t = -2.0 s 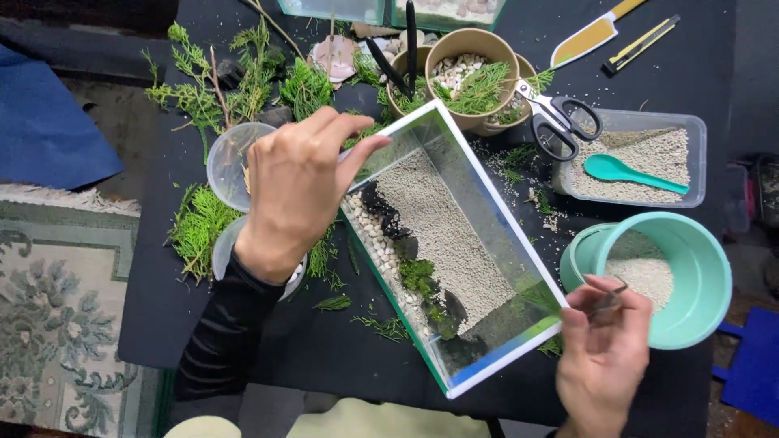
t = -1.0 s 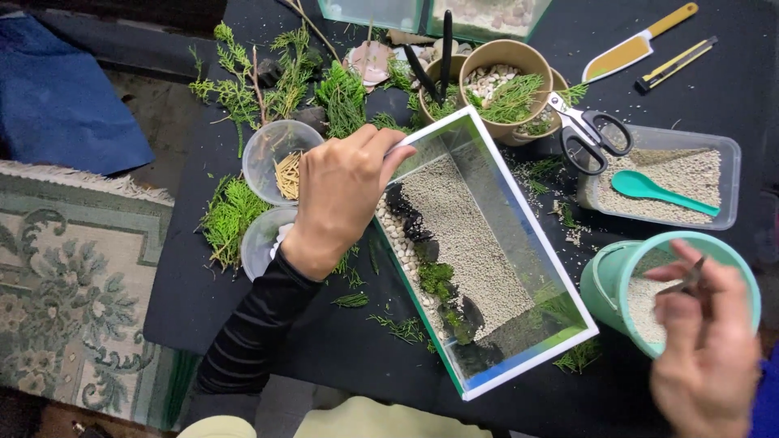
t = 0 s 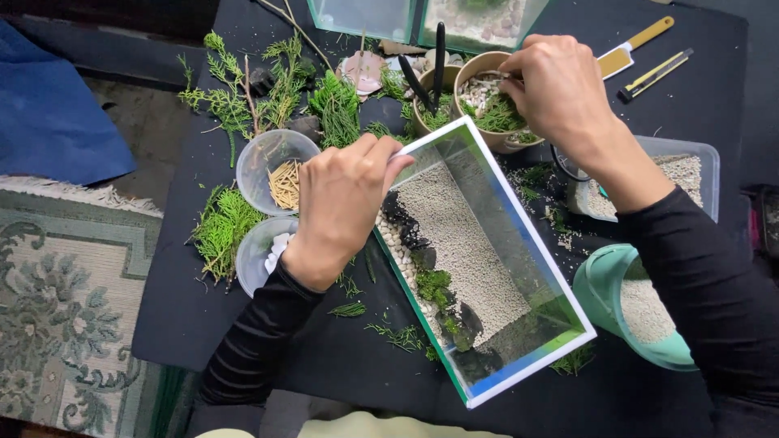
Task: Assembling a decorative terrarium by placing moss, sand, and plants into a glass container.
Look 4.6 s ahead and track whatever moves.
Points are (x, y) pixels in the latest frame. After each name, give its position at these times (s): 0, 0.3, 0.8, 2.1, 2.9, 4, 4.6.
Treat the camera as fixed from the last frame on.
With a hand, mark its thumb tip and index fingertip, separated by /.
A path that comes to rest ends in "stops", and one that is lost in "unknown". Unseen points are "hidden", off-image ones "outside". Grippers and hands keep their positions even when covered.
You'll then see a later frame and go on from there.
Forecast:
metal tweezers: (502, 75) (501, 74) (521, 194) hidden hidden (543, 87) (525, 74)
small white pebble: hidden (473, 77) (459, 195) hidden hidden hidden hidden
right hand: (501, 84)/(502, 71) (503, 84)/(506, 69) (534, 212)/(501, 195) (452, 276)/(451, 291) (442, 285)/(449, 296) (544, 91)/(543, 78) (531, 81)/(529, 61)

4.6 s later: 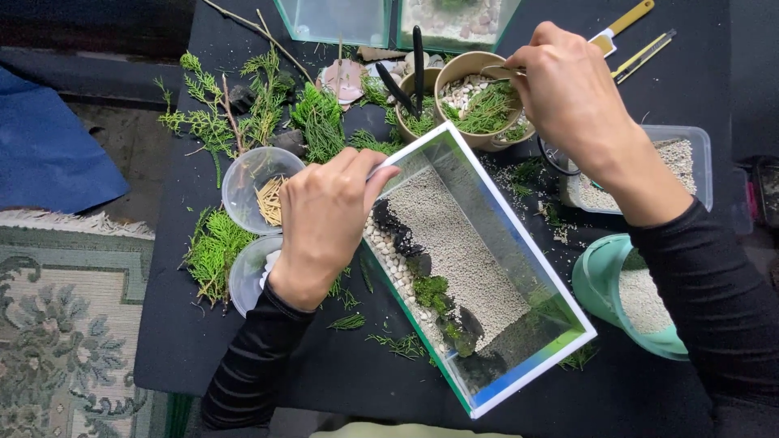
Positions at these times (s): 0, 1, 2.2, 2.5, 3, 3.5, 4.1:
metal tweezers: (506, 73) (508, 72) (505, 72) (504, 78) (504, 80) (529, 98) hidden
right hand: (513, 80)/(510, 60) (514, 74)/(511, 62) (510, 78)/(508, 65) (505, 85)/(507, 71) (504, 84)/(500, 75) (514, 106)/(512, 90) (469, 291)/(456, 301)

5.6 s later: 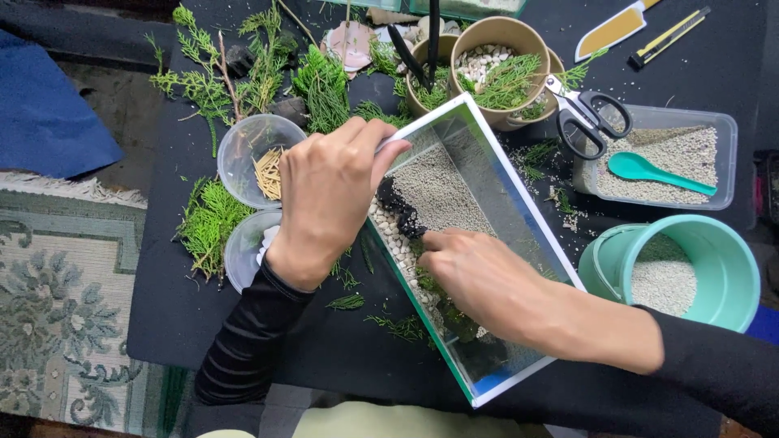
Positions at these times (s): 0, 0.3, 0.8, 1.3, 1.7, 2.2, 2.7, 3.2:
metal tweezers: hidden hidden (528, 34) (521, 36) (514, 42) (531, 34) (510, 221) hidden
small white pebble: hidden hidden hidden hidden hidden (498, 42) (445, 222) hidden
left hand: (408, 146)/(384, 139) (406, 147)/(385, 141) (406, 145)/(384, 140) (405, 144)/(385, 139) (403, 144)/(385, 139) (405, 146)/(385, 140) (405, 143)/(391, 129) (439, 133)/(410, 113)
right hand: (465, 269)/(438, 271) (538, 213)/(500, 190) (539, 46)/(541, 28) (524, 47)/(525, 29) (523, 48)/(520, 35) (535, 43)/(536, 30) (509, 233)/(494, 218) (466, 268)/(455, 276)

